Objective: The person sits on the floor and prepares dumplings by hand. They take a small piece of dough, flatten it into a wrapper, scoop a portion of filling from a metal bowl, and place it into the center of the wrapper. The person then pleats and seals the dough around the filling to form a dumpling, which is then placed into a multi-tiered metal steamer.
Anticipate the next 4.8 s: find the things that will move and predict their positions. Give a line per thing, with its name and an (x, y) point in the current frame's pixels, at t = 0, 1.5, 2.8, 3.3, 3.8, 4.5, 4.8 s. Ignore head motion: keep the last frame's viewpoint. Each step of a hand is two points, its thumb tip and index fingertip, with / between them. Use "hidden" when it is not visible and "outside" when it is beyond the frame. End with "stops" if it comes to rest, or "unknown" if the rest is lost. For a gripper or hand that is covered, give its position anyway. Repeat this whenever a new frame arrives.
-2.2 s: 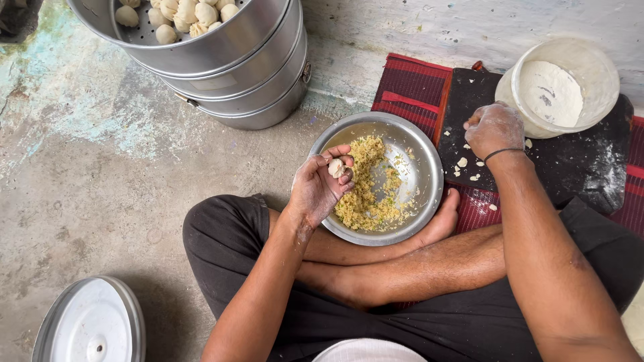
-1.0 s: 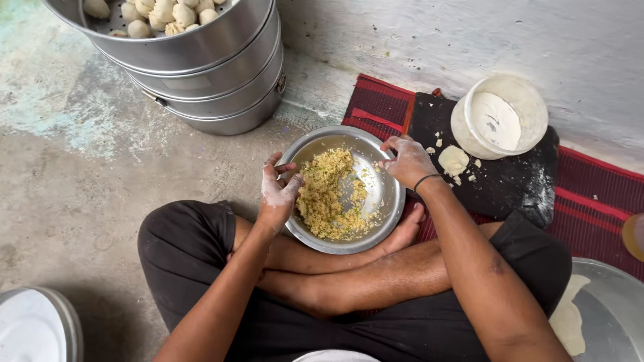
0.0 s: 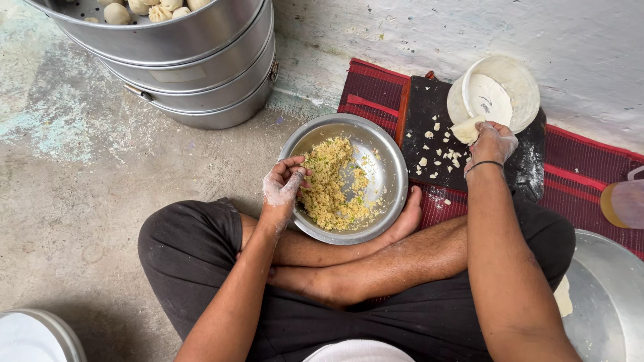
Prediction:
dough wrapper / dumpling: (467, 130) (345, 178) (322, 186) (329, 179) (331, 186) (330, 182) (322, 181)
left hand: (301, 170)/(302, 158) (325, 170)/(327, 171) (321, 174)/(326, 168) (318, 173)/(326, 170) (317, 171)/(323, 169) (314, 169)/(321, 165) (311, 168)/(318, 164)
right hand: (479, 124)/(482, 122) (346, 176)/(344, 169) (381, 158)/(380, 159) (414, 163)/(410, 165) (438, 169)/(433, 173) (440, 213)/(441, 209) (440, 215)/(439, 210)

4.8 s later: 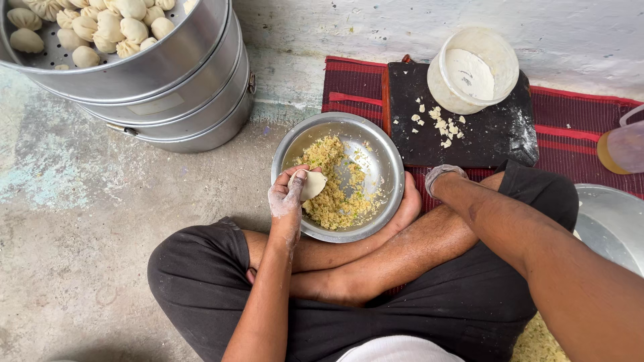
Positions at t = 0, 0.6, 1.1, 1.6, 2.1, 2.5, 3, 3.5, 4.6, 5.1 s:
bunch of dough scraps: (443, 124) (443, 124) (457, 114) (461, 108) (453, 106) (454, 107) (469, 122) (477, 130) (482, 99) (477, 91)
left hand: (301, 172)/(308, 166) (308, 170)/(313, 165) stops
right hand: (437, 195)/(435, 190) (459, 123)/(458, 126) (448, 135)/(457, 116) (435, 135)/(446, 107) (435, 130)/(430, 118) (435, 120)/(431, 115) (444, 133)/(441, 123) (446, 136)/(443, 132) (452, 112)/(451, 105) (450, 109)/(447, 99)

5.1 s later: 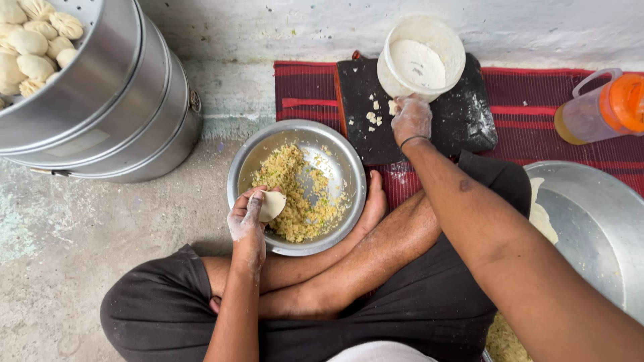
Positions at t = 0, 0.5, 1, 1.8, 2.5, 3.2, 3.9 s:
bunch of dough scraps: (394, 107) (383, 118) (373, 121) (368, 108) (365, 96) (364, 129) (347, 124)
right hand: (400, 112)/(396, 102) (392, 124)/(389, 111) (379, 125)/(374, 119) (375, 115)/(367, 110) (373, 113)/(364, 101) (370, 136)/(365, 127) (353, 126)/(347, 123)

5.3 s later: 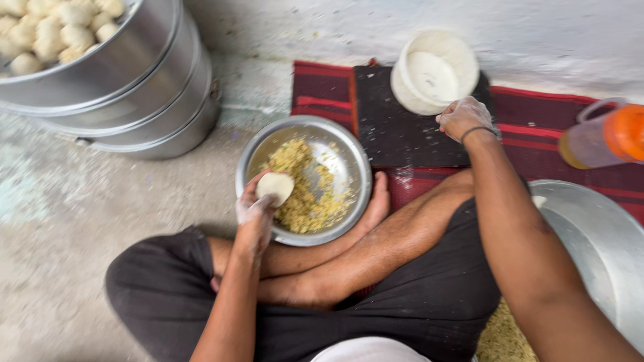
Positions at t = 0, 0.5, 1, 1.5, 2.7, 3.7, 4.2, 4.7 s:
dough wrapper / dumpling: (275, 188) (287, 199) (291, 177) (268, 185) (282, 195) (283, 192) (281, 187) (281, 186)
left hand: (275, 193)/(272, 169) (288, 198)/(281, 176) (270, 184)/(256, 167) (275, 184)/(275, 179) (277, 188)/(284, 181) (277, 188)/(282, 179) (280, 188)/(283, 173) (281, 187)/(282, 172)
right hand: (442, 120)/(445, 125) (287, 191)/(286, 186) (299, 172)/(296, 167) (302, 215)/(300, 189) (288, 191)/(283, 186) (292, 184)/(288, 178) (307, 177)/(300, 170) (305, 184)/(289, 183)

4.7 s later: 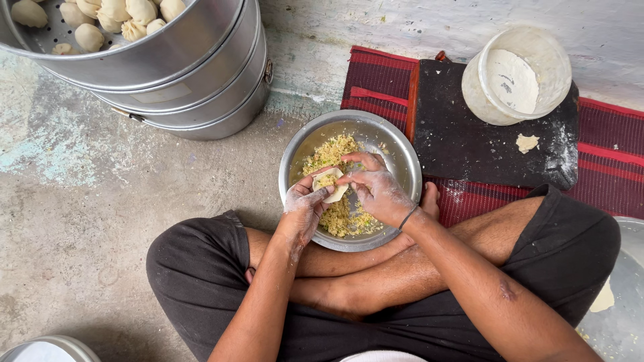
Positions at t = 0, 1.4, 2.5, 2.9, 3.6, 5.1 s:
left hand: (330, 186)/(332, 169) (334, 183)/(335, 172) (330, 184)/(337, 180) (331, 186)/(337, 178) (333, 190)/(338, 186) (341, 195)/(343, 177)
right hand: (356, 186)/(340, 184) (342, 185)/(342, 181) (345, 194)/(347, 190) (345, 189)/(344, 184) (345, 195)/(343, 184) (346, 185)/(349, 183)

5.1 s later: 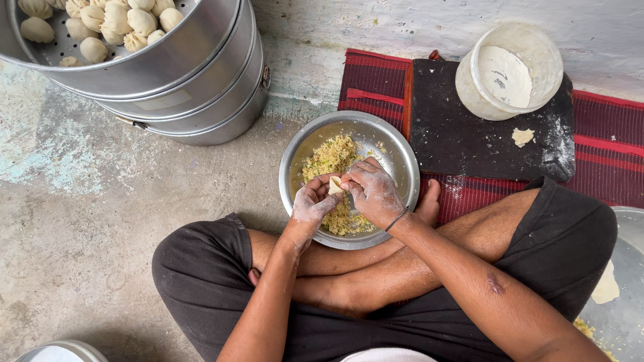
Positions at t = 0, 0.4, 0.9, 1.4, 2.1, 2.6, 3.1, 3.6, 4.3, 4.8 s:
dough wrapper / dumpling: (336, 186) (339, 185) (337, 184) (336, 187) (326, 191) (326, 201) (331, 187) (328, 189) (326, 188) (333, 170)
left hand: (338, 195)/(340, 177) (339, 189)/(344, 178) (329, 180)/(342, 179) (327, 177)/(341, 181) (317, 173)/(331, 189) (319, 172)/(336, 198) (327, 178)/(336, 178) (320, 172)/(331, 186) (317, 171)/(324, 172) (304, 160)/(314, 162)
right hand: (343, 185)/(346, 183) (345, 181)/(343, 173) (344, 179)/(345, 175) (342, 181)/(343, 177) (335, 191)/(336, 185) (335, 198)/(333, 196) (335, 188)/(346, 182) (335, 183)/(347, 183) (352, 185)/(345, 170) (333, 177)/(332, 167)

